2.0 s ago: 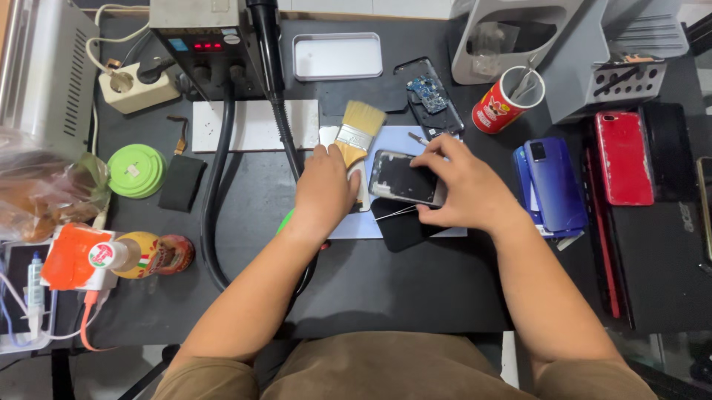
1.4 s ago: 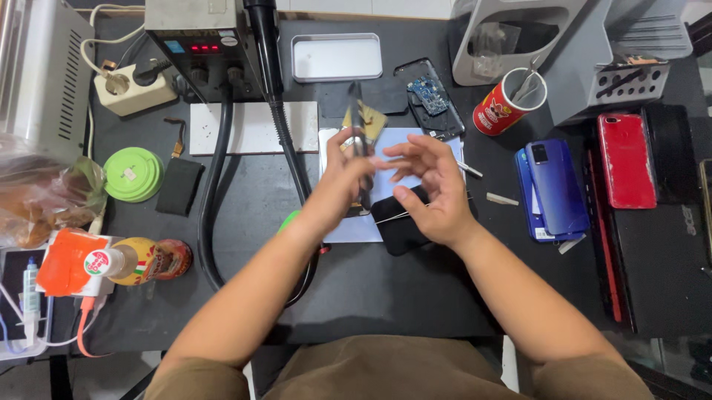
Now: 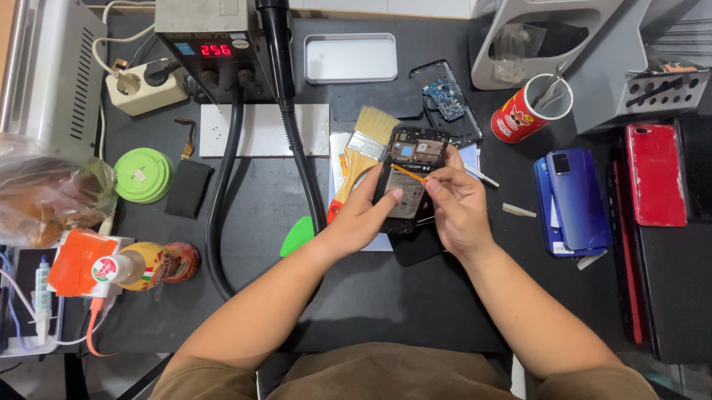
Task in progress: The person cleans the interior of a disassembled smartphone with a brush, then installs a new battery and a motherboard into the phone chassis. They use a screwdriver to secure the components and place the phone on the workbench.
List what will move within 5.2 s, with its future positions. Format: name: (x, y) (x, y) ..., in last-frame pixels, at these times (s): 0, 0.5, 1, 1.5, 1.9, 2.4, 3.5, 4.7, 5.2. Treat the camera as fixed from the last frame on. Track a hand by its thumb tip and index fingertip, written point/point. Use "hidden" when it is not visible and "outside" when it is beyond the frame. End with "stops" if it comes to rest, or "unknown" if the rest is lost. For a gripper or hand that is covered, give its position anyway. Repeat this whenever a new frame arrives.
black phone chassis with battery: (409, 180) (413, 182) (401, 175) (386, 185) (386, 179) (345, 149) (349, 99) (370, 75) (360, 60)
wooden paintbrush: (363, 150) (363, 150) (363, 150) (363, 150) (363, 150) (363, 150) (441, 67) (419, 20) (419, 20)
metal tweezers: (426, 220) (426, 220) (426, 220) (426, 220) (426, 220) (426, 220) (426, 220) (458, 155) (432, 76)
left hand: (400, 193)/(401, 163) (401, 195)/(408, 162) (406, 191)/(385, 154) (357, 182)/(432, 171) (358, 177)/(428, 164) (326, 140)/(374, 115) (315, 82)/(383, 38) (340, 44)/(396, 32) (329, 26)/(388, 12)
right hand: (429, 185)/(426, 185) (454, 188)/(456, 164) (428, 180)/(427, 171) (439, 187)/(436, 180) (431, 191)/(432, 184) (433, 174)/(443, 159) (408, 112)/(391, 95) (469, 171)/(466, 159) (430, 89)/(435, 80)

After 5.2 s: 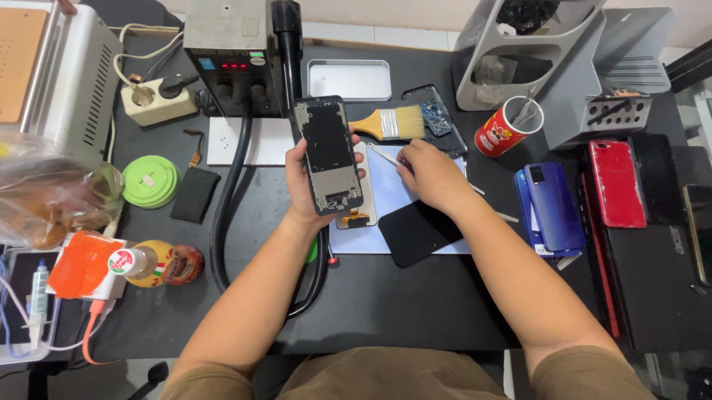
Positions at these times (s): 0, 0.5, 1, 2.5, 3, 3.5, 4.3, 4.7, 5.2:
black phone chassis with battery: (328, 154) (315, 140) (310, 130) (316, 131) (312, 137) (328, 135) (318, 126) (312, 123) (331, 127)
metal tweezers: (395, 162) (371, 121) stops
phone display with orange flex cable: (363, 200) (356, 153) (354, 149) (405, 118) (401, 129) (404, 122) (377, 153) (376, 156) (387, 141)
left hand: (299, 129)/(353, 114) (283, 115)/(340, 97) (276, 107)/(338, 86) (295, 104)/(338, 96) (285, 110)/(332, 103) (310, 110)/(336, 99) (308, 117)/(311, 90) (303, 114)/(308, 86) (328, 119)/(327, 88)
right hand: (395, 169)/(399, 160) (339, 209)/(355, 166) (346, 198)/(356, 158) (384, 152)/(393, 107) (398, 138)/(392, 114) (413, 133)/(406, 110) (377, 172)/(406, 116) (377, 174)/(406, 118) (394, 161)/(420, 115)

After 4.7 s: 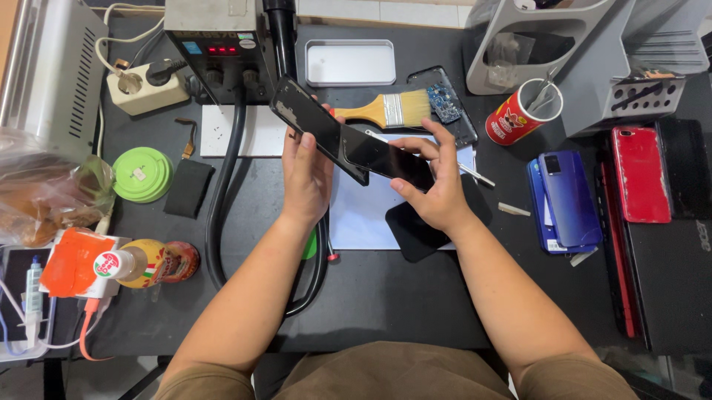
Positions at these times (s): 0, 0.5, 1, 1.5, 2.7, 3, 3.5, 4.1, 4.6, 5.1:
black phone chassis with battery: (319, 130) (340, 134) (348, 137) (371, 148) (372, 144) (371, 144) (372, 145) (372, 147) stops
phone display with orange flex cable: (387, 158) (400, 141) (420, 124) (420, 135) (382, 146) (381, 146) (384, 147) (382, 148) (371, 148) (371, 147)
left hand: (309, 121)/(313, 87) (337, 127)/(335, 89) (351, 134)/(344, 92) (381, 160)/(370, 115) (391, 183)/(381, 128) (392, 184)/(382, 130) (394, 182)/(384, 130) (393, 180)/(385, 131) (347, 134)/(373, 126) (340, 129)/(372, 125)
right hand: (390, 183)/(423, 120) (410, 171)/(439, 117) (431, 165)/(444, 119) (417, 162)/(421, 122) (390, 196)/(390, 155) (390, 197)/(390, 155) (392, 198)/(392, 153) (389, 200)/(388, 154) (396, 193)/(407, 173) (407, 185)/(412, 184)

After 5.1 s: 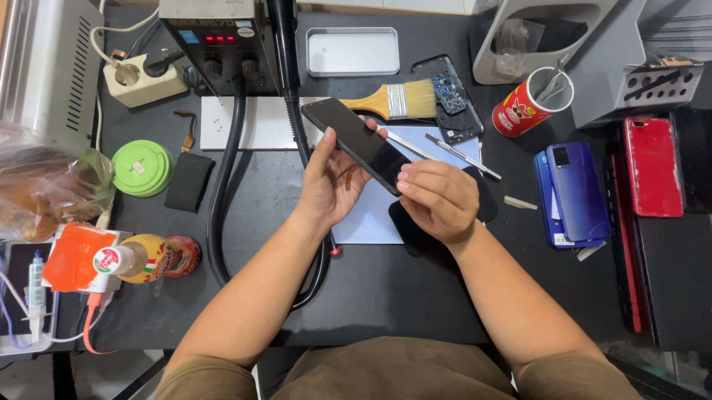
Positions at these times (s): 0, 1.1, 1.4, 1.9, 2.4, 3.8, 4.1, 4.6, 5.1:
black phone chassis with battery: (358, 148) (429, 124) (439, 150) (434, 177) (432, 189) (424, 198) (425, 196) (418, 204) (415, 201)
black glass screen panel: (421, 230) (441, 211) (439, 210) (434, 228) stops
left hand: (329, 125)/(363, 120) (428, 248)/(419, 185) (398, 240)/(409, 185) (412, 226)/(395, 141) (408, 230)/(410, 164) (404, 228)/(408, 173) (408, 225)/(411, 175) (409, 234)/(406, 182) (408, 232)/(407, 177)
right hand: (398, 183)/(402, 182) (467, 127)/(462, 112) (474, 143)/(472, 126) (471, 164)/(459, 150) (450, 185)/(448, 164) (450, 230)/(446, 171) (453, 225)/(449, 174) (454, 180)/(464, 150) (443, 116)/(461, 87)

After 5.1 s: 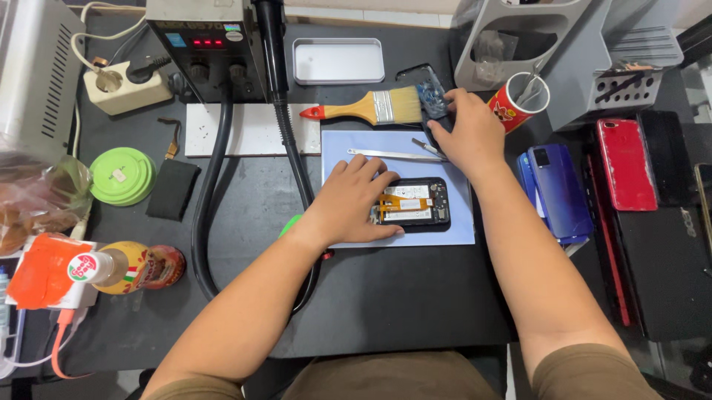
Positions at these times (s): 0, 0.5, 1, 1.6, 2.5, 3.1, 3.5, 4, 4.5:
black phone chassis with battery: (403, 202) (404, 201) (404, 203) (403, 203) (400, 200) (399, 211) (391, 216) stops
small blue circuit board: hidden hidden hidden (430, 82) (452, 140) (433, 179) (427, 200) stops
blue phone motherboard: (431, 98) (431, 98) (415, 91) (417, 91) (428, 102) stops
black plastic board cover: (441, 121) (433, 128) (429, 135) stops
left hand: (397, 233)/(394, 178) (398, 234)/(394, 177) (395, 234)/(393, 177) (395, 235)/(393, 179) (392, 232)/(389, 175) (402, 238)/(411, 188) (391, 244)/(398, 193) stops
right hand: (427, 120)/(443, 91) (415, 114)/(426, 109) (417, 86)/(412, 54) (428, 79)/(429, 55) (452, 133)/(455, 133) (436, 182)/(436, 168) (435, 203)/(426, 188) (431, 205)/(431, 195) (438, 204)/(438, 195)

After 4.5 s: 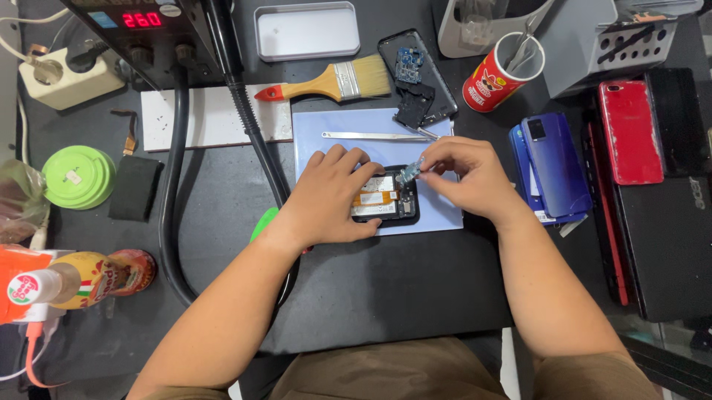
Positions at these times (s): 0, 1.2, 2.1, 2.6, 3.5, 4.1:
small blue circuit board: (409, 173) (413, 188) (407, 189) (404, 184) stops
left hand: (373, 226)/(378, 171) (380, 226)/(385, 170) (377, 224)/(382, 170) (377, 217)/(396, 180) (375, 214)/(398, 175) (379, 212)/(391, 171)
right hand: (425, 178)/(425, 169) (418, 184)/(413, 172) (415, 190)/(415, 181) (413, 190)/(412, 180) (423, 181)/(412, 172) (427, 182)/(409, 173)

